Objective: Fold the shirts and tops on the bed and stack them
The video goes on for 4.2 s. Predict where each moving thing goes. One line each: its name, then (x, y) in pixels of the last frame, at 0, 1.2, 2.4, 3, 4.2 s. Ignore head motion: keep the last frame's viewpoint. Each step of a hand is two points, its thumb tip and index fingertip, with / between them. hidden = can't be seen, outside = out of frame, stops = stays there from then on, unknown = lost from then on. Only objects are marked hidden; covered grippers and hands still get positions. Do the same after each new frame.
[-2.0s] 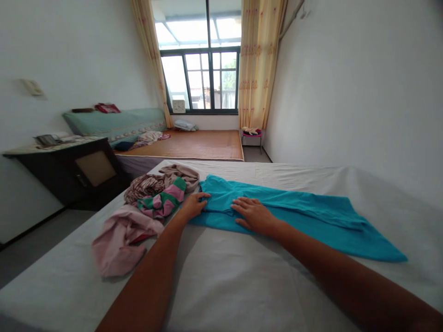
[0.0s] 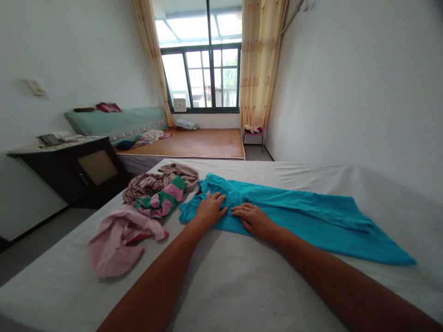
turquoise T-shirt: (285, 214) (286, 213) (275, 212) (275, 212) (271, 212)
left hand: (225, 208)/(226, 197) (209, 196)/(213, 192) (227, 207)/(228, 198) stops
right hand: (241, 220)/(230, 216) (242, 209)/(237, 208) (314, 215)/(310, 206) (348, 212)/(356, 207) (339, 204)/(338, 202)

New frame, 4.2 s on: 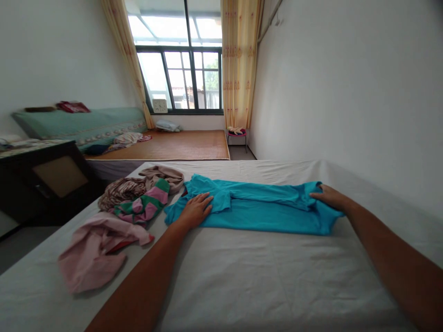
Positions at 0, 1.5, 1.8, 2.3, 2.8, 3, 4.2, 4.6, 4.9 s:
turquoise T-shirt: (255, 207) (234, 205) (236, 205) (236, 205) (237, 205) (238, 203) (247, 205) (237, 206) (240, 203)
left hand: (211, 207)/(213, 198) (212, 207)/(214, 198) (211, 207)/(213, 198) (211, 208)/(213, 199) (211, 208)/(213, 199) (212, 209)/(214, 200) (215, 206)/(220, 203) (209, 198)/(213, 194) (212, 210)/(220, 203)
right hand: (309, 194)/(309, 192) (245, 205)/(243, 194) (253, 202)/(250, 195) (278, 198)/(278, 193) (270, 196)/(269, 196) (274, 197)/(275, 193) (245, 186)/(243, 177) (224, 194)/(222, 190) (249, 203)/(246, 195)

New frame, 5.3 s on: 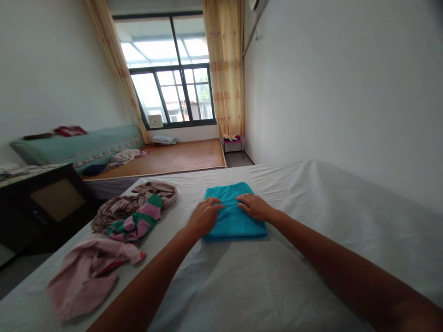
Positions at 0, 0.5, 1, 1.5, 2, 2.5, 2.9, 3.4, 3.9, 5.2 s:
turquoise T-shirt: (233, 212) (233, 212) (233, 212) (233, 212) (231, 214) (233, 212) (254, 208) (270, 203) (277, 204) (327, 187)
left hand: (216, 214)/(225, 208) (224, 219)/(226, 207) (209, 210)/(213, 202) (209, 210)/(213, 202) (209, 211)/(213, 203) (210, 211)/(213, 203) (210, 216)/(213, 209) (210, 216)/(213, 209) (209, 214)/(211, 207) (206, 217)/(212, 209)
right hand: (238, 207)/(234, 201) (242, 198)/(240, 194) (227, 231)/(219, 220) (242, 204)/(239, 196) (246, 199)/(249, 192) (245, 201)/(244, 196) (266, 194)/(266, 192) (285, 200)/(282, 197) (299, 203)/(295, 192) (277, 222)/(267, 213)

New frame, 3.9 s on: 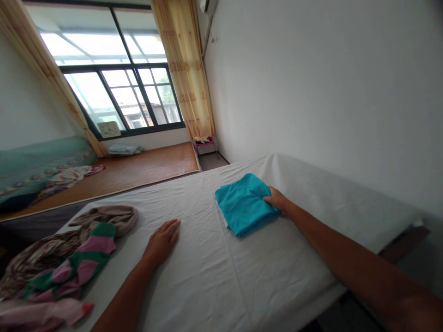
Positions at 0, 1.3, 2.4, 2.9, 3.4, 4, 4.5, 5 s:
turquoise T-shirt: (245, 204) (275, 170) stops
pink and green striped shirt: (78, 265) (78, 265) (78, 265) (78, 265) (80, 256) (113, 233) (201, 235) (194, 227)
left hand: (177, 231)/(180, 222) (174, 235)/(181, 223) (176, 239)/(178, 230) (177, 241)/(181, 228) (104, 248)/(104, 243) (182, 189)/(184, 185) (187, 227)/(190, 216) (161, 201)/(165, 192)
right hand: (263, 198)/(260, 189) (246, 222)/(237, 215) unknown

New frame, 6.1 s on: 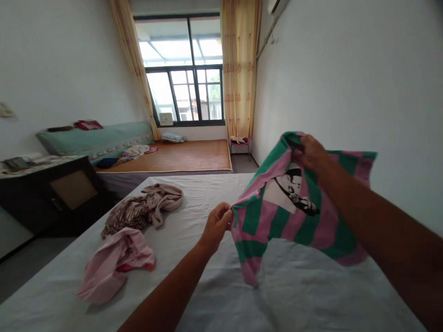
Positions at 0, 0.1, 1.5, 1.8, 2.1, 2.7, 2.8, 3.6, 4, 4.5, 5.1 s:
pink and green striped shirt: (298, 207) (284, 206) (248, 215) (250, 213) (249, 220) (250, 220) (250, 220) (245, 222) stops
left hand: (235, 210)/(231, 216) (226, 214)/(222, 220) (211, 265)/(219, 249) (209, 235)/(212, 235) (199, 242)/(199, 242) (209, 200)/(209, 199) (208, 204)/(209, 202) (201, 211)/(204, 209) (194, 211)/(195, 211) (202, 219)/(205, 216) (201, 222)/(194, 226)

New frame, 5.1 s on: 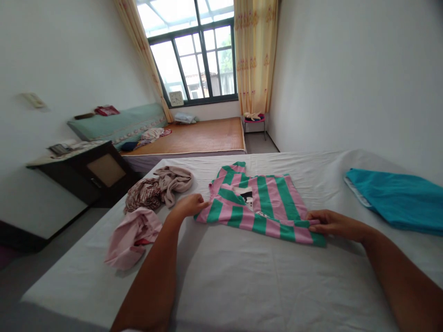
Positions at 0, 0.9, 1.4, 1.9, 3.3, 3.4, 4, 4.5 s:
left hand: (210, 205)/(203, 208) (211, 199)/(210, 202) (210, 206)/(210, 204) (210, 205)/(210, 201) (208, 196)/(212, 192) (209, 195)/(213, 191) (224, 172)/(224, 171) (222, 163)/(223, 162)
right hand: (311, 230)/(310, 231) (318, 239)/(309, 234) (261, 201)/(262, 202) (248, 191)/(248, 185) (284, 196)/(279, 195) (289, 192)/(284, 190) (286, 177)/(287, 171) (286, 175)/(283, 175)

